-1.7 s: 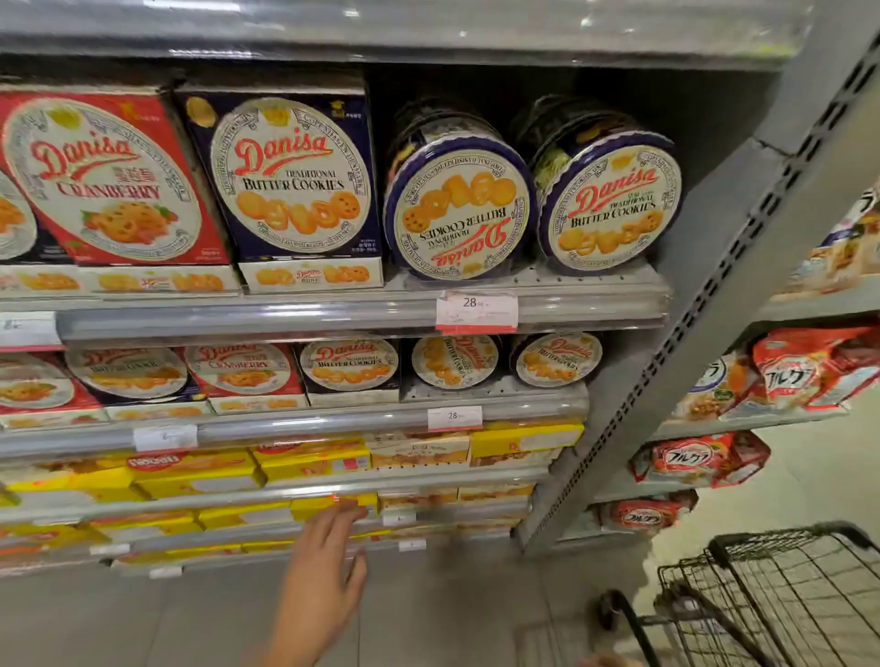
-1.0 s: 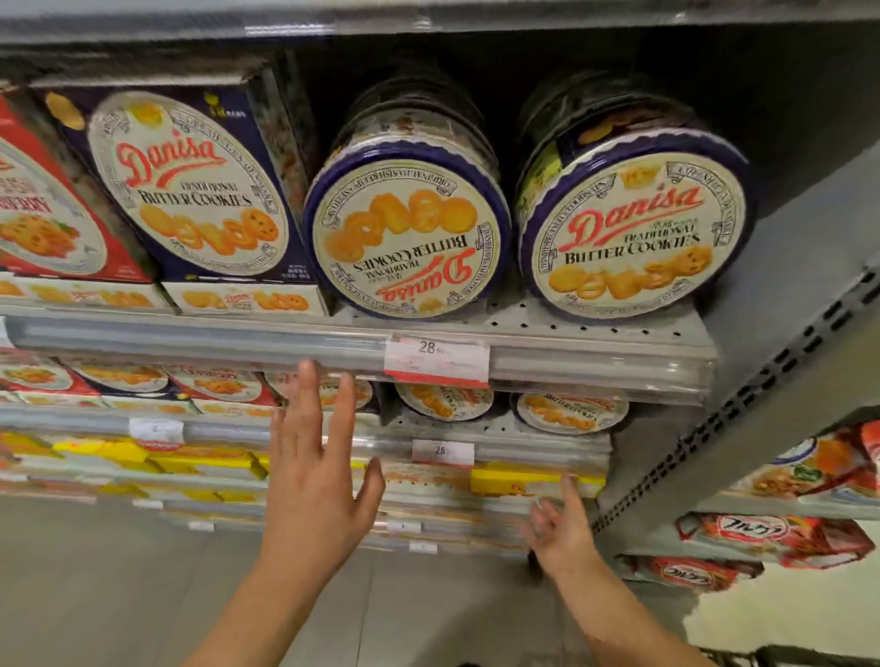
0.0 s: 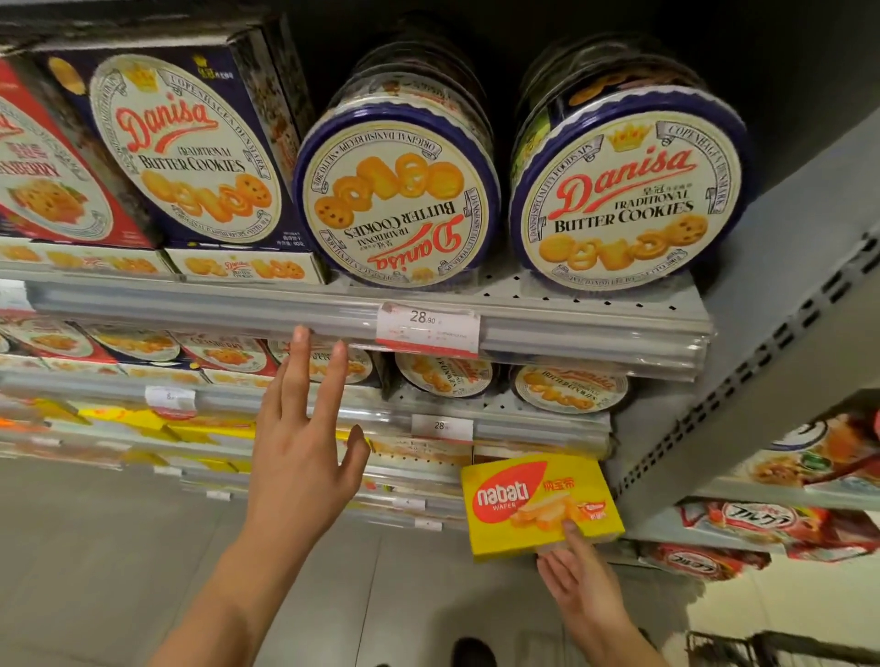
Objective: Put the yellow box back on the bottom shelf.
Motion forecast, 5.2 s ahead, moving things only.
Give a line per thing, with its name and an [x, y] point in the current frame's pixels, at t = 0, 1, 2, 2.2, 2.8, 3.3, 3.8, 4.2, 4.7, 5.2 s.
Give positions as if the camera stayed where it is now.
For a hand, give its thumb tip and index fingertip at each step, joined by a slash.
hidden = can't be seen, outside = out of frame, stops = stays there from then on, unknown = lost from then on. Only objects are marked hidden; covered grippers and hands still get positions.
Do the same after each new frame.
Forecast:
yellow Nabati wafer box: [540, 503] [241, 556] outside outside outside [34, 453] [55, 450] [32, 460] [5, 470] outside
white and brown wafer box: hidden hidden hidden hidden hidden hidden hidden [80, 416] [81, 425] [6, 445]
left hand: [355, 428]/[333, 349] [110, 601]/[143, 560] outside outside outside [10, 453]/[29, 413] [30, 440]/[57, 400] [2, 461]/[26, 419] outside/[2, 433] outside
right hand: [562, 524]/[559, 524] [232, 592]/[279, 556] [26, 510]/[108, 487] [58, 487]/[112, 473] [87, 425]/[91, 413] [86, 412]/[94, 403] [95, 409]/[109, 402] [73, 429]/[115, 421] [86, 447]/[122, 425] [11, 457]/[41, 435]

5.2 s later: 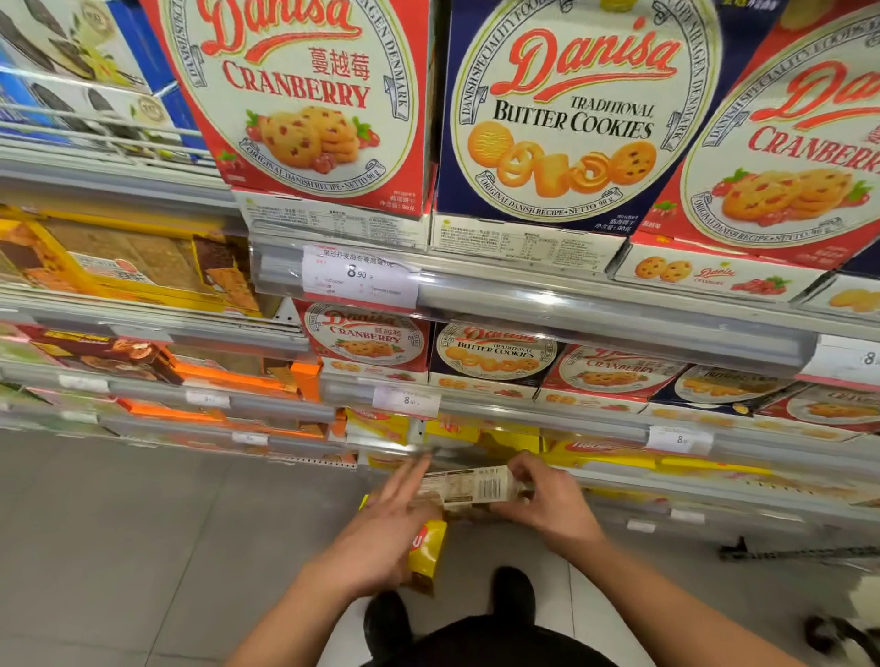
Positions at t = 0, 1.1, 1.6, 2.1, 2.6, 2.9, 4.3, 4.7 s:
yellow Nabati wafer box: [419, 550] [308, 609] [322, 606] [409, 569] [457, 541] [434, 507] [487, 453] [489, 443]
white and brown wafer box: [465, 490] [259, 550] [274, 544] [385, 497] [509, 500] [557, 544] [539, 501] [536, 507]
left hand: [415, 559]/[440, 517] [307, 636]/[293, 562] [316, 631]/[306, 555] [397, 597]/[402, 523] [442, 563]/[456, 506] [407, 534]/[393, 470] [428, 463]/[428, 426] [447, 461]/[443, 419]
right hand: [491, 507]/[510, 479] [386, 415]/[408, 408] [395, 412]/[415, 413] [430, 531]/[432, 470] [525, 527]/[538, 493] [563, 565]/[562, 518] [552, 519]/[556, 477] [539, 516]/[543, 475]

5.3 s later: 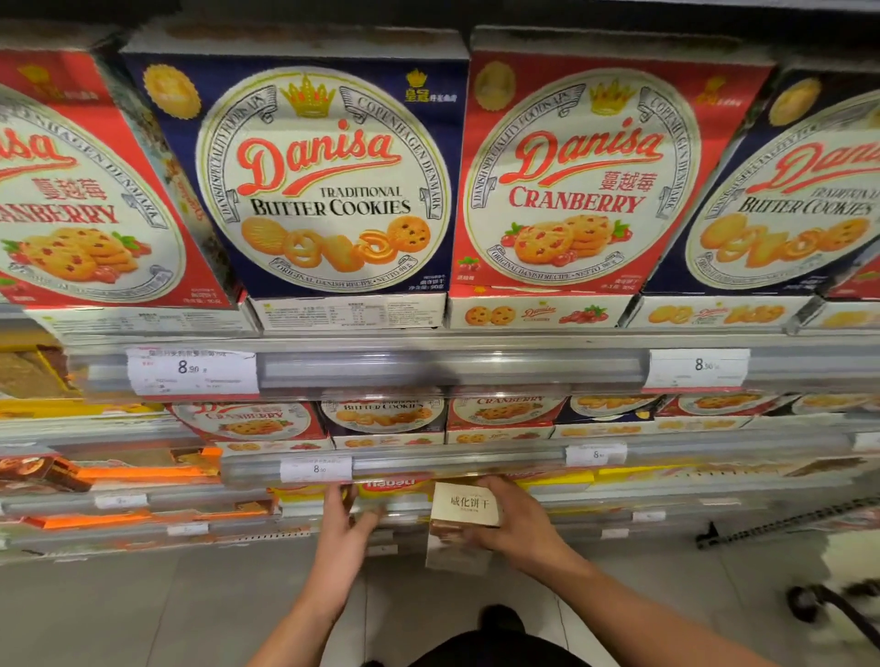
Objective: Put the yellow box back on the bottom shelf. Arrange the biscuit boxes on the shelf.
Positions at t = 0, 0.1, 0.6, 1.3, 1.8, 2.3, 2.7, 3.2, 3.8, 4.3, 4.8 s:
yellow Nabati wafer box: [392, 487] [395, 486] [405, 489] [431, 488] stops
white and brown wafer box: [462, 523] [464, 522] [482, 523] [550, 538] [606, 586] outside outside outside outside outside outside
left hand: [376, 511]/[363, 473] [381, 504]/[363, 473] [376, 502]/[364, 466] [434, 551]/[436, 543] [548, 595]/[528, 593] outside/[725, 652] outside outside outside outside outside
right hand: [464, 532]/[473, 492] [464, 532]/[473, 491] [478, 538]/[484, 490] [560, 551]/[565, 511] [680, 586]/[679, 578] outside outside outside outside outside outside

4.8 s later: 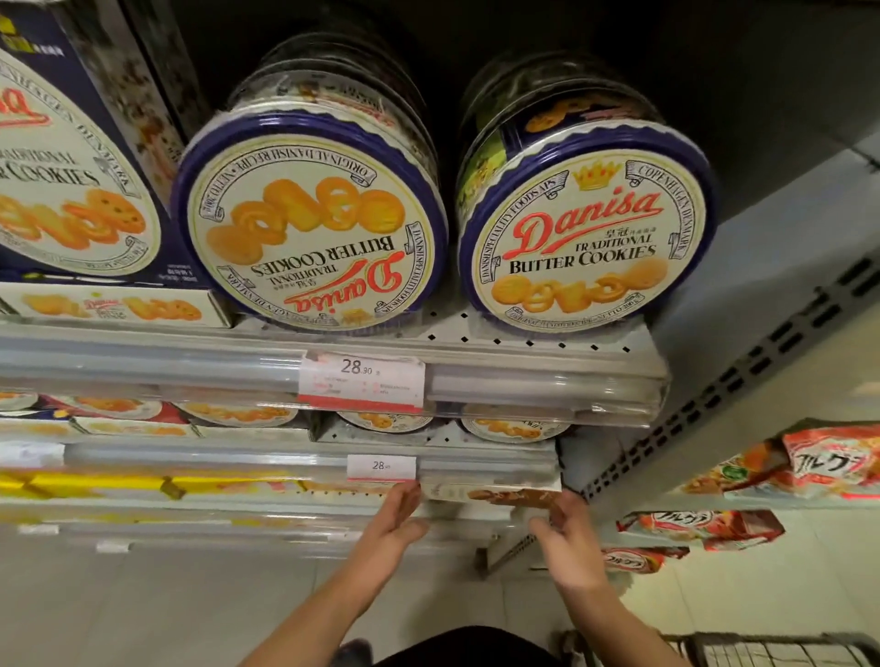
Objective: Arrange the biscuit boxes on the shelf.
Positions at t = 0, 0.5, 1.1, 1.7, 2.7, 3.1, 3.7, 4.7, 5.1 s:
white and brown wafer box: [488, 496] [472, 497] [474, 499] [444, 497] stops
red Danisa cranberry cookie box: [117, 411] [117, 411] [117, 411] [117, 411] [117, 411] [117, 411] [109, 401] [33, 569] outside
left hand: [427, 527]/[421, 484] [424, 523]/[424, 481] [430, 511]/[421, 477] [334, 519]/[354, 492] [127, 513]/[85, 450] [110, 518]/[85, 452] [21, 556]/[51, 475] outside outside
right hand: [532, 523]/[550, 497] [518, 494]/[539, 467] [521, 509]/[534, 477] [455, 552]/[437, 478] [408, 554]/[429, 471] [237, 512]/[247, 444] [97, 420]/[132, 367] [1, 661]/[3, 589] outside

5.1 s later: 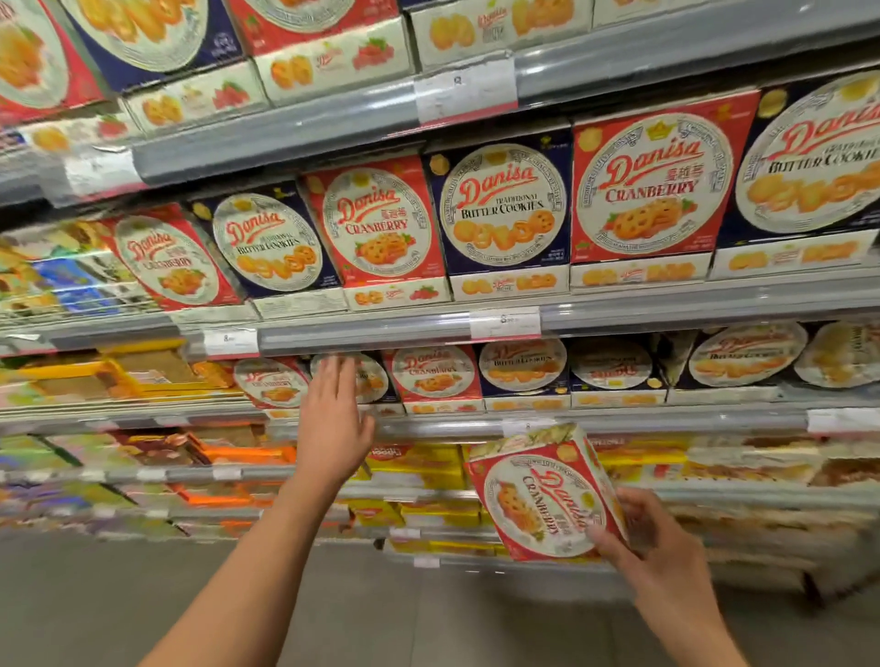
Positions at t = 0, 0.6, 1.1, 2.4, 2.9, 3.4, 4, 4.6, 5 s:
red Danisa cranberry cookie box: [543, 496] [481, 475] [418, 443] [344, 395] [339, 380] [353, 382] stops
blue Danisa butter cookie box: [355, 381] [359, 395] [343, 490] [348, 489] [349, 492] [346, 499] [346, 501] [343, 501] [361, 495]
left hand: [371, 417]/[347, 367] [345, 426]/[338, 370] [323, 509]/[315, 472] [322, 486]/[331, 453] [326, 489]/[333, 461] [328, 496]/[335, 468] [329, 497]/[336, 470] [329, 496]/[335, 467] [344, 496]/[355, 456]
right hand: [578, 535]/[601, 504] [491, 518]/[516, 494] [433, 466]/[443, 438] [366, 412]/[355, 374] [358, 383]/[364, 360] [398, 391]/[385, 369] [427, 363]/[434, 358] [416, 360]/[435, 357] [401, 482]/[400, 457]

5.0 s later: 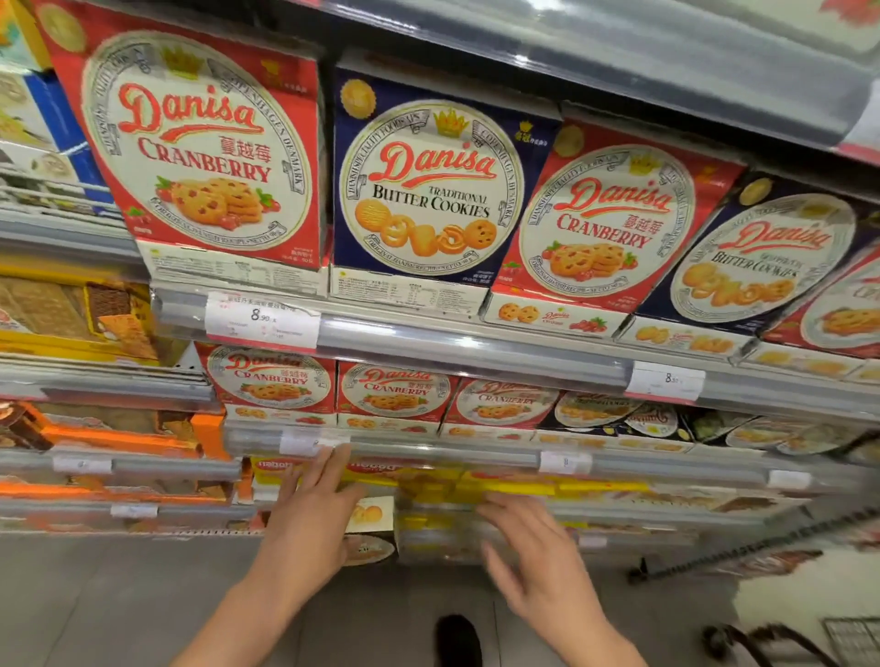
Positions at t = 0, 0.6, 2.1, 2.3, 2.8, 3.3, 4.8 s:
blue Danisa butter cookie box: [360, 529] [625, 548] [740, 508] [742, 505] [722, 504] [721, 446] [690, 428]
left hand: [361, 543]/[374, 487] [673, 549]/[636, 495] [676, 484]/[681, 430] [733, 528]/[687, 463] [706, 533]/[672, 471] [587, 543]/[581, 461] [571, 536]/[573, 463]
right hand: [484, 546]/[477, 510] [631, 568]/[619, 512] [769, 532]/[782, 499] [776, 529]/[779, 491] [754, 527]/[775, 475] [746, 466]/[751, 437] [709, 431]/[720, 407]

